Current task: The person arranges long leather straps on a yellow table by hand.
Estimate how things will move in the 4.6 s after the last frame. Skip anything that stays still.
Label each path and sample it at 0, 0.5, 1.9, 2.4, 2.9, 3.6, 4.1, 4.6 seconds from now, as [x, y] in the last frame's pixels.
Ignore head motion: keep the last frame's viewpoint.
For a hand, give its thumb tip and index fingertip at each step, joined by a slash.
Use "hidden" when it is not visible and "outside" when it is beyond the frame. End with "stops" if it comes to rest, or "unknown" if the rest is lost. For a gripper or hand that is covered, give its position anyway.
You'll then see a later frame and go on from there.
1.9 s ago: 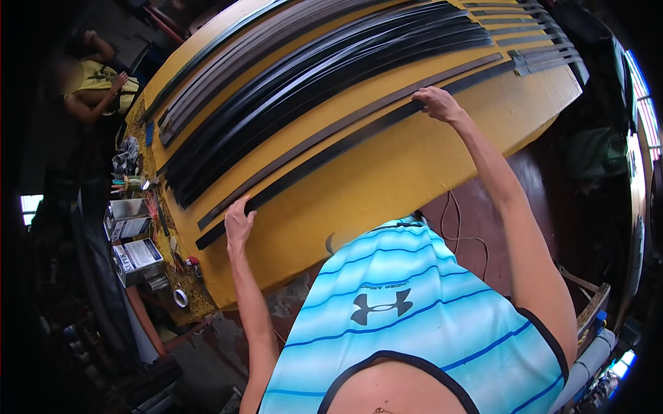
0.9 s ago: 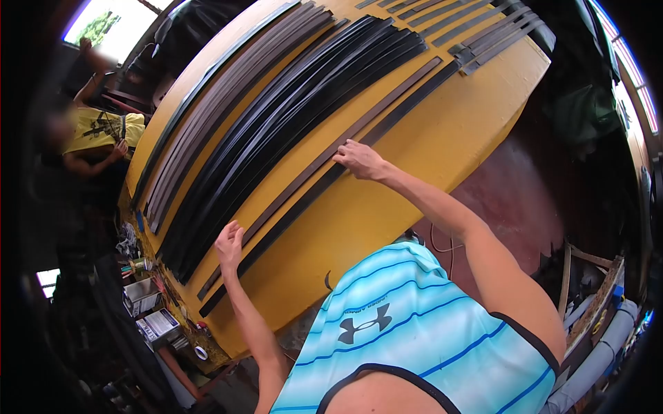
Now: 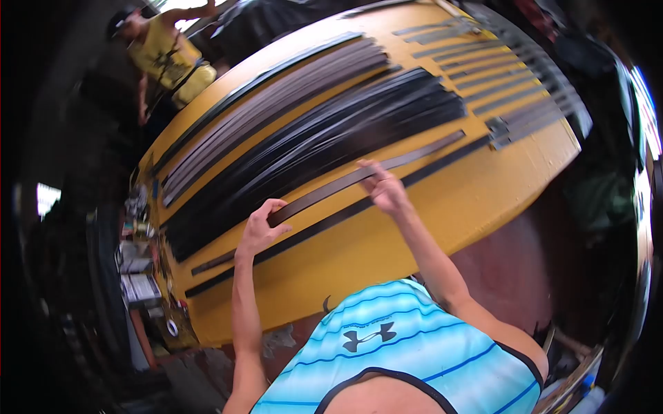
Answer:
brown leather strap: [326, 190] [309, 198] [345, 255] stops
gray-green leather strap: [515, 96] [515, 96] [515, 96] [515, 96] [515, 96] [515, 96] [515, 96] [532, 93]
left hand: [289, 226]/[282, 206] [182, 278]/[177, 269] [233, 325]/[218, 319] [230, 326]/[218, 319] [223, 324]/[217, 317] [388, 163]/[389, 160] [485, 111]/[481, 103] [480, 112]/[475, 108]
right hand: [377, 161]/[367, 163] [536, 108]/[525, 97] [424, 227]/[441, 211] [420, 230]/[437, 216] [415, 235]/[433, 221] [511, 171]/[511, 173] stops

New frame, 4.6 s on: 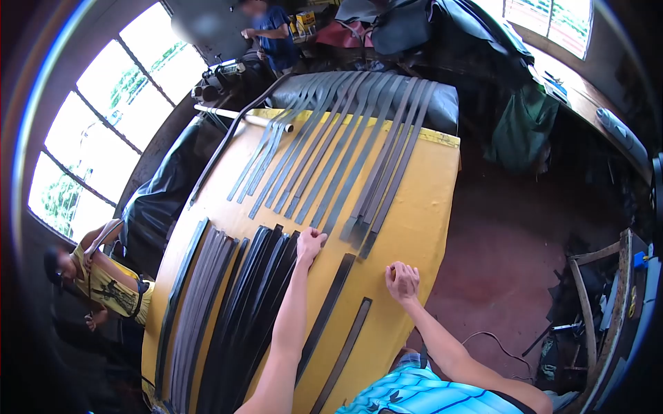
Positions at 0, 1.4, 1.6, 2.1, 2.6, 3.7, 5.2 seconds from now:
gray-green leather strap: [365, 153] [252, 396] [247, 398] outside outside outside outside
left hand: [324, 236]/[319, 235] outside outside outside outside outside outside
right hand: [388, 268]/[392, 270] [251, 399]/[252, 399] [249, 402]/[250, 402] outside outside outside outside

